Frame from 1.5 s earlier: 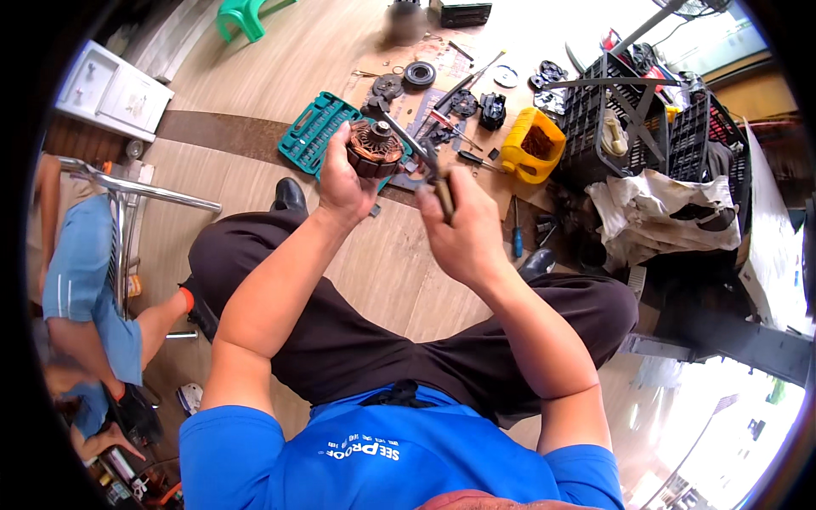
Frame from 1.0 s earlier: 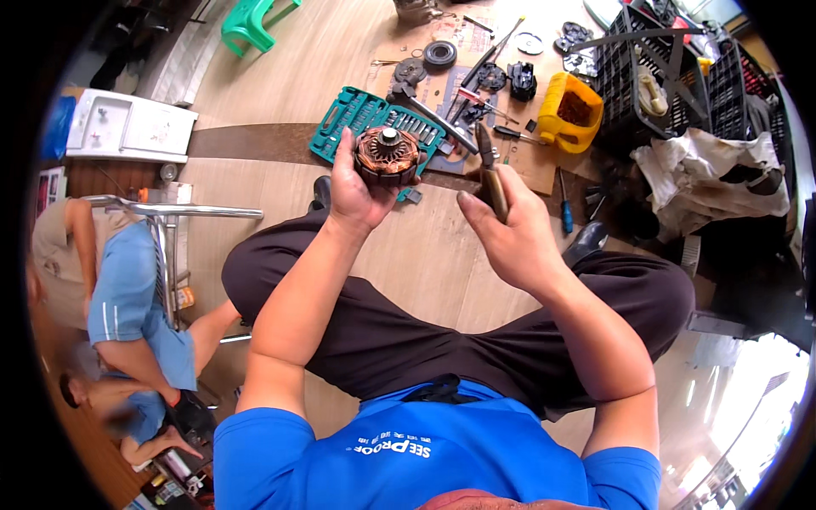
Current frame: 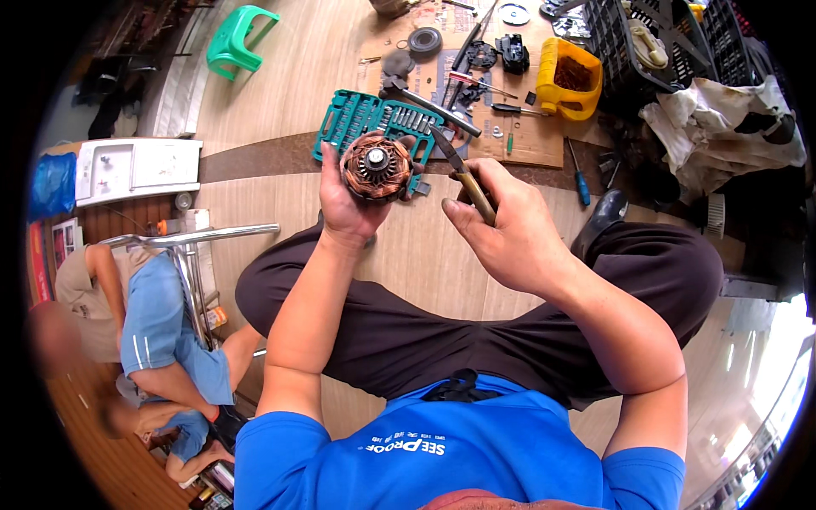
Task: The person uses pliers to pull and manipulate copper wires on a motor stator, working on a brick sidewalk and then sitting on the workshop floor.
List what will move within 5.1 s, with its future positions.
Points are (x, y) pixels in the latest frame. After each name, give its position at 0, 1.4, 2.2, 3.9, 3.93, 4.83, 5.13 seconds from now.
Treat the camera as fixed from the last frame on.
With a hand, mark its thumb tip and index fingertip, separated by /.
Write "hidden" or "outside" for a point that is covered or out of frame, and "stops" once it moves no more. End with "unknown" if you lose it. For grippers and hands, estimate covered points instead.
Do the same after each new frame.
copper-wound motor stator: (376, 167) (376, 169) (405, 178) (407, 186) (408, 187) (411, 166) (412, 163)
yellow-handled cutting pliers: (465, 176) (455, 185) (462, 176) (456, 188) (456, 189) (509, 246) (512, 239)
left hand: (319, 144)/(389, 129) (316, 142)/(386, 128) (335, 144)/(403, 135) (349, 145)/(411, 148) (350, 144)/(410, 147) (358, 135)/(406, 135) (362, 133)/(410, 132)
right hand: (452, 207)/(463, 182) (447, 214)/(460, 185) (451, 206)/(465, 180) (447, 217)/(459, 187) (447, 217)/(459, 187) (549, 234)/(549, 226) (551, 234)/(556, 218)

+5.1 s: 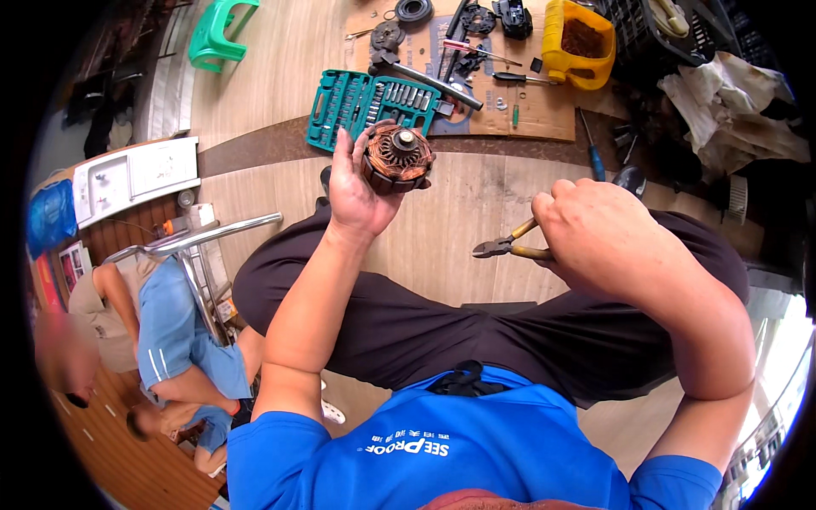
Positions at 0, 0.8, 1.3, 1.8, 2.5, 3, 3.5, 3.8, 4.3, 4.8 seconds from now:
copper-wound motor stator: (398, 157) (390, 161) (391, 161) (389, 151) (371, 144) (361, 145) (357, 146) (348, 146) (339, 145) (330, 152)
left hand: (338, 130)/(393, 121) (329, 135)/(388, 120) (328, 136)/(388, 120) (345, 134)/(388, 122) (319, 133)/(381, 126) (313, 140)/(376, 131) (311, 143)/(374, 129) (312, 143)/(362, 129) (307, 143)/(358, 128) (299, 156)/(362, 136)
right hand: (557, 240)/(563, 220) (556, 235)/(557, 223) (557, 237)/(558, 223) (549, 254)/(563, 222) (558, 242)/(563, 222) (555, 254)/(567, 221) (557, 244)/(564, 221) (559, 243)/(564, 221) (552, 256)/(565, 221) (550, 257)/(565, 224)

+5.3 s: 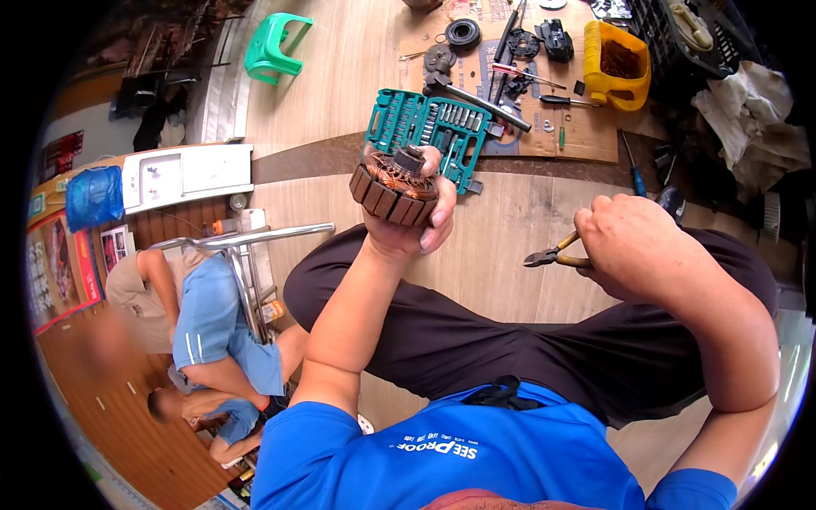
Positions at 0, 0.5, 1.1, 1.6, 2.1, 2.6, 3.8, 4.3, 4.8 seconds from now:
copper-wound motor stator: (395, 186) (404, 207) (429, 200) (437, 190) (445, 191) (446, 188) (449, 178) (419, 162) (413, 154)
left hand: (366, 152)/(426, 167) (367, 152)/(432, 180) (371, 164)/(446, 164) (383, 155)/(449, 148) (393, 171)/(454, 144) (401, 172)/(455, 142) (404, 150)/(449, 138) (374, 142)/(439, 138) (371, 145)/(420, 132)

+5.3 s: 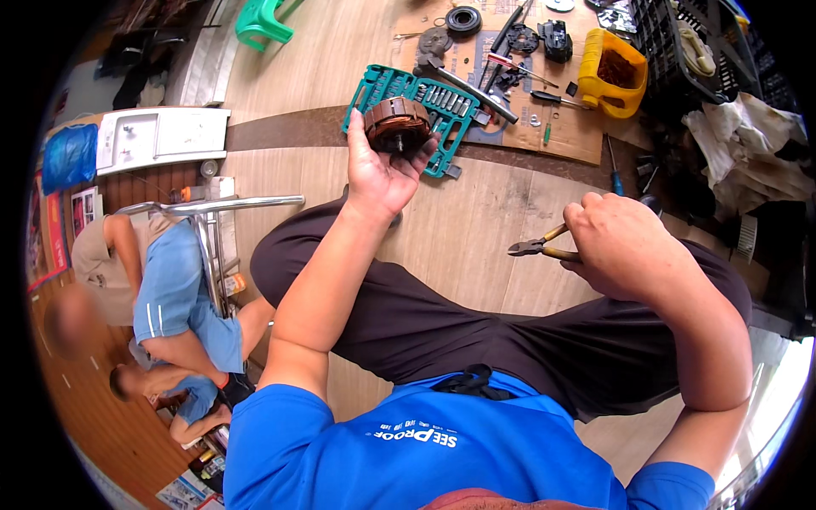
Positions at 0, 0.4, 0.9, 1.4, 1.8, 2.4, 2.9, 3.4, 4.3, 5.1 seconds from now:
copper-wound motor stator: (396, 126) (398, 129) (399, 132) (395, 127) (389, 128) (412, 153) (431, 163) (443, 169) (446, 171) (449, 178)
yellow-handled cutting pliers: (544, 245) (546, 246) (546, 245) (544, 246) (544, 247) (544, 247) (539, 243) (516, 192) (508, 190) (509, 197)
left hand: (351, 113)/(402, 106) (355, 115)/(407, 112) (356, 120)/(413, 117) (354, 117)/(416, 113) (356, 117)/(413, 110) (360, 113)/(434, 116) (368, 128)/(444, 121) (406, 135)/(454, 125) (415, 145)/(447, 129) (426, 152)/(453, 135)
right hand: (581, 251)/(587, 226) (580, 252)/(588, 227) (579, 256)/(589, 228) (584, 247)/(589, 229) (585, 248)/(590, 231) (587, 242)/(590, 230) (580, 240)/(584, 226) (532, 224)/(564, 184) (522, 221)/(556, 183) (526, 219)/(560, 194)

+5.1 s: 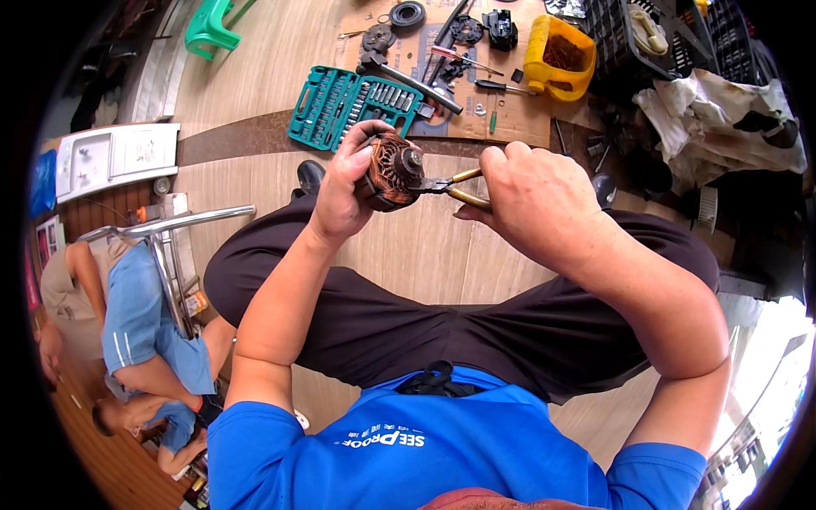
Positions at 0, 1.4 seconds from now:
copper-wound motor stator: (389, 172) (363, 154)
yellow-handled cutting pliers: (451, 186) (450, 165)
left hand: (363, 147)/(392, 128) (317, 131)/(365, 116)
right hand: (470, 206)/(505, 179) (439, 188)/(479, 183)

